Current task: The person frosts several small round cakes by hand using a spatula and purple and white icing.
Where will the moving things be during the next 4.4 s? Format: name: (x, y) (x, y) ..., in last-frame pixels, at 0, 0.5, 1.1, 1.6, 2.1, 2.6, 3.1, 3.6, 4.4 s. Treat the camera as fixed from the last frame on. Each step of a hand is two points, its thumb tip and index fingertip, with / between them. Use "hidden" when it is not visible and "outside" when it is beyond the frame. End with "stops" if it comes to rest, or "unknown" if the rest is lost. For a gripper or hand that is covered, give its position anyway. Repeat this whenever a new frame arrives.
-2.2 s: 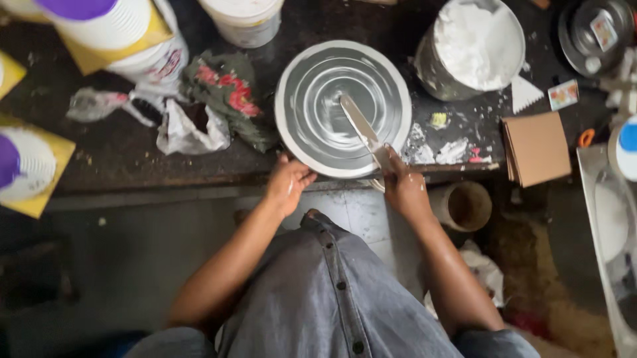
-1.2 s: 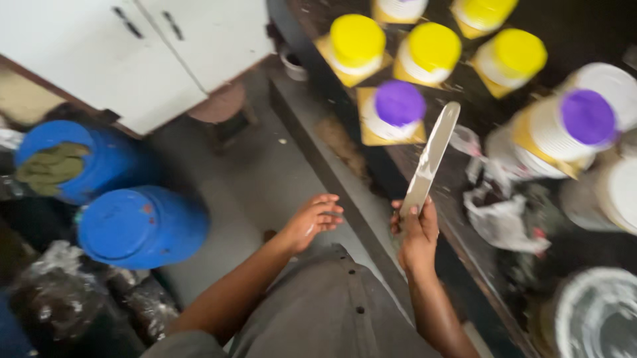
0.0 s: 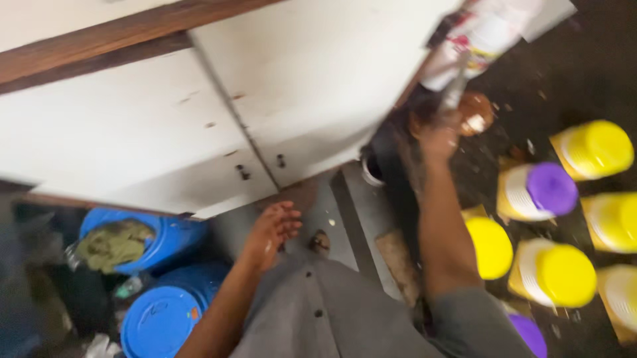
metal icing spatula: (454, 92) (407, 127) (397, 144) (392, 122) (384, 149) (390, 272) outside outside outside
small round cake: (426, 119) (426, 119) (408, 102) (396, 89) (388, 111) (403, 218) outside outside outside
left hand: (281, 212)/(291, 205) (297, 177)/(310, 178) (299, 182)/(313, 182) (299, 166)/(311, 171) (348, 115)/(358, 121) (351, 214)/(367, 223) outside outside outside
right hand: (428, 119)/(449, 107) (395, 171)/(407, 156) (394, 160)/(389, 168) (390, 134)/(383, 143) (382, 165)/(377, 179) (384, 291)/(376, 304) outside outside outside

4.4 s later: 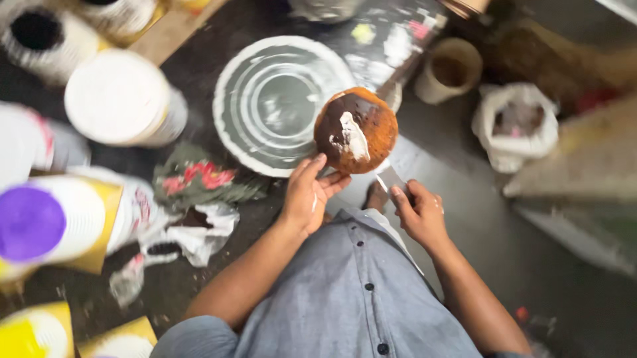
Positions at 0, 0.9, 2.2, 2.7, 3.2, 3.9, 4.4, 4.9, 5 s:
metal icing spatula: (387, 177) (359, 130) outside (409, 23) outside (417, 39) outside outside outside
small round cake: (355, 130) (308, 118) (289, 119) stops
metal pot of white icing: (326, 8) (326, 8) outside outside outside outside outside (374, 0) outside
left hand: (322, 159)/(330, 156) (336, 149)/(298, 132) outside outside outside outside (324, 34)/(320, 35) (333, 22)/(327, 8) (347, 11)/outside
right hand: (394, 189)/(401, 203) (367, 135)/(383, 116) outside (426, 12)/(415, 16) outside (437, 27)/(420, 29) (414, 5)/outside outside outside

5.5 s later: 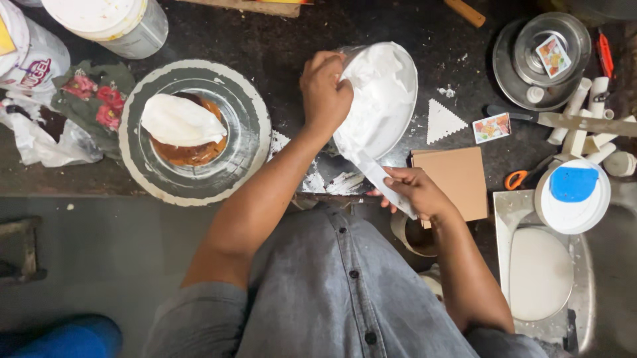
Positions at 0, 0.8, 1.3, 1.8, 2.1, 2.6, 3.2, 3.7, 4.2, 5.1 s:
metal icing spatula: (376, 175) (203, 125) (232, 68) (201, 106) (195, 126) (207, 108) (182, 119) (194, 142) (199, 134) (190, 123)
small round cake: (185, 128) (185, 128) (188, 101) (170, 100) (190, 93) (193, 89) (191, 93) (193, 99) (200, 93) (194, 87)
round metal cake turntable: (194, 132) (189, 121) (181, 110) (159, 112) (180, 108) (188, 108) (191, 106) (188, 107) (191, 104) (195, 104)
metal pot of white icing: (372, 101) (317, 70) stops
left hand: (340, 82)/(340, 75) (164, 174)/(140, 165) (147, 129)/(144, 99) (116, 144)/(79, 130) (101, 156)/(141, 144) (84, 156)/(126, 144) (102, 163)/(145, 149) (91, 168)/(145, 146) (94, 164)/(151, 147) (115, 165)/(175, 153)
right hand: (387, 182)/(375, 172) (259, 152)/(238, 138) (263, 126)/(262, 101) (243, 145)/(231, 130) (241, 146)/(228, 128) (243, 133)/(233, 115) (226, 149)/(220, 139) (236, 162)/(223, 144) (237, 163)/(226, 145) (229, 143)/(218, 129)

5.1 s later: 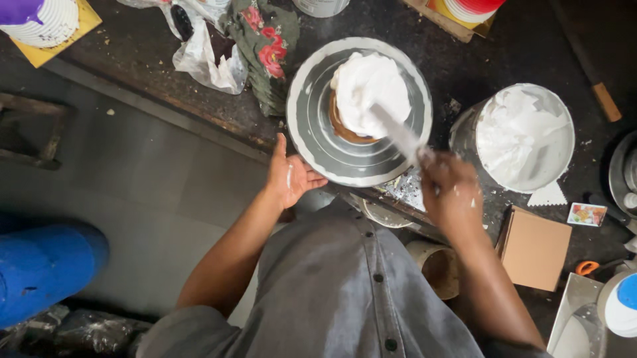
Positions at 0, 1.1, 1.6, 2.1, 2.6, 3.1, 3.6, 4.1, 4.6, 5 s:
metal icing spatula: (400, 135) (415, 125) (392, 132) (397, 129) (493, 109) (528, 174) (498, 182) (448, 150) (387, 144) (332, 143)
small round cake: (369, 97) (372, 104) (364, 99) (367, 99) (376, 106) (343, 113) (343, 113) (343, 113) (361, 118) (362, 118)
round metal cake turntable: (359, 111) (358, 111) (358, 109) (356, 112) (366, 118) (339, 121) (339, 121) (339, 121) (352, 125) (356, 127)
left hand: (273, 132)/(318, 143) (325, 48)/(319, 61) (322, 182)/(320, 181) (306, 151)/(312, 153) (307, 145)/(293, 126) (439, 189)/(435, 157) (451, 175)/(449, 148) (289, 164)/(261, 146) (285, 169)/(295, 154) (291, 169)/(304, 158)
right hand: (429, 167)/(429, 152) (436, 172)/(437, 155) (420, 180)/(421, 163) (424, 163)/(425, 152) (492, 165)/(490, 147) (547, 198)/(541, 186) (504, 192)/(495, 179) (482, 208)/(475, 183) (429, 171)/(420, 162) (376, 156)/(360, 140)

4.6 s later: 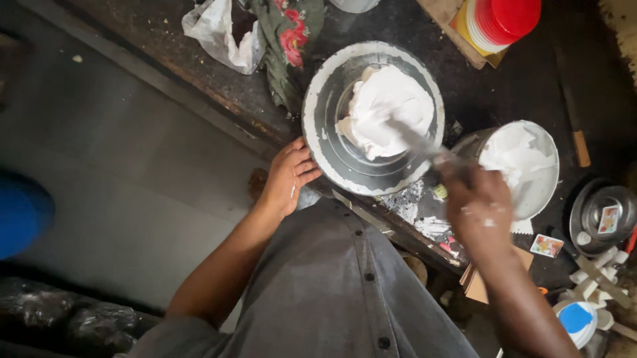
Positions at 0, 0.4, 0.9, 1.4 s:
metal icing spatula: (420, 143) (375, 131) (360, 129) (360, 118)
left hand: (303, 151)/(312, 137) (309, 151)/(321, 142) (317, 150)/(328, 146) (313, 148)/(325, 148)
right hand: (459, 178)/(452, 167) (424, 152)/(407, 133) (407, 139)/(398, 133) (409, 136)/(399, 125)

